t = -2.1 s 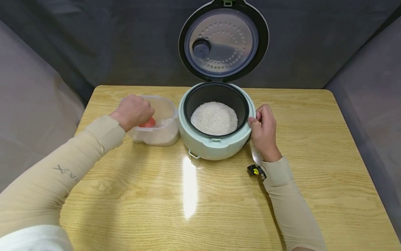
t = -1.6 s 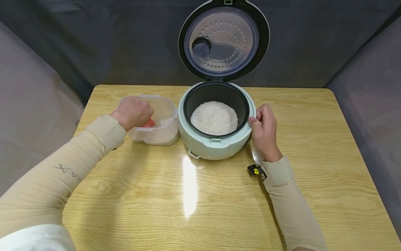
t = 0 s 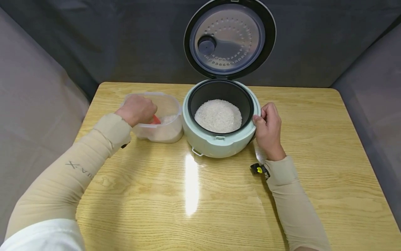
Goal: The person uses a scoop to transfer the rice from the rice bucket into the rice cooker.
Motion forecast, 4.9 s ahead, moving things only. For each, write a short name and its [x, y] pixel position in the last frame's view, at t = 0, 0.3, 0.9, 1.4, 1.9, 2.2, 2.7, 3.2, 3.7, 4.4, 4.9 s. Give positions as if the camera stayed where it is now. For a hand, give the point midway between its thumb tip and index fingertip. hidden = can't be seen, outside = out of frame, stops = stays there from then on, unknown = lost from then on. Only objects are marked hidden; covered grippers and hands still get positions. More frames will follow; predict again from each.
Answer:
pink plastic rice scoop: [155, 120] [155, 120] [155, 120] [156, 120] [156, 120] [157, 120] [157, 121] [159, 122] [161, 124] [162, 127] [163, 127]
left hand: [154, 117] [154, 117] [155, 117] [155, 118] [155, 117] [156, 119] [159, 121] [164, 123] [167, 122] stops

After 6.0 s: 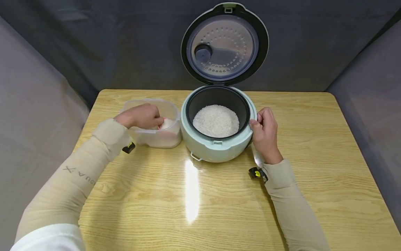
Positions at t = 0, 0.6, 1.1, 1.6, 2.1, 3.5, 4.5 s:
pink plastic rice scoop: [164, 126] [163, 121] [163, 119] [160, 115] [158, 112] [163, 100] [182, 100]
left hand: [163, 122] [161, 119] [159, 117] [155, 114] [152, 112] [154, 101] [174, 101]

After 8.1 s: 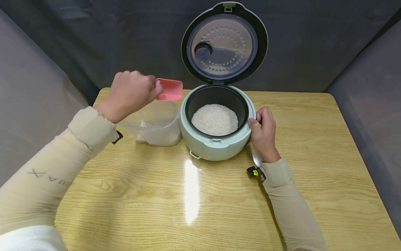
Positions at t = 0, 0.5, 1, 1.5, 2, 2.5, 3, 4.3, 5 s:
pink plastic rice scoop: [168, 89] [153, 92] [147, 99] [148, 107] [152, 110] [151, 116] [148, 120] [147, 125] hidden
left hand: [155, 89] [141, 92] [136, 100] [137, 105] [144, 108] [146, 111] [146, 115] [150, 121] [150, 121]

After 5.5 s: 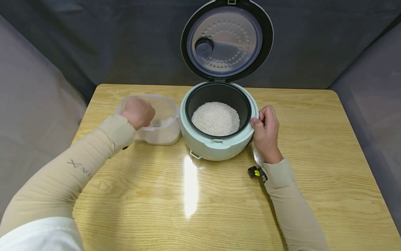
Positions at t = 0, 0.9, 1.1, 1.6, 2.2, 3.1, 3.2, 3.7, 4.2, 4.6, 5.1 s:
pink plastic rice scoop: hidden hidden hidden hidden hidden [150, 125] [150, 125] [151, 125] [153, 124] [154, 124] [162, 124]
left hand: [149, 120] [149, 121] [149, 121] [149, 120] [149, 121] [153, 125] [154, 126] [155, 126] [156, 125] [158, 126] [164, 124]

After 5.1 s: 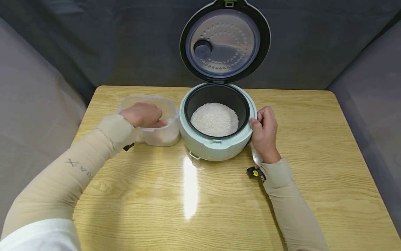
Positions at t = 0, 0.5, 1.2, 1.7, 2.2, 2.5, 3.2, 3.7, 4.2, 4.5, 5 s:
left hand: [164, 125] [166, 124] [167, 124] [168, 124] [168, 125] [168, 124] [168, 124] [168, 123] [165, 120] [164, 119] [159, 116]

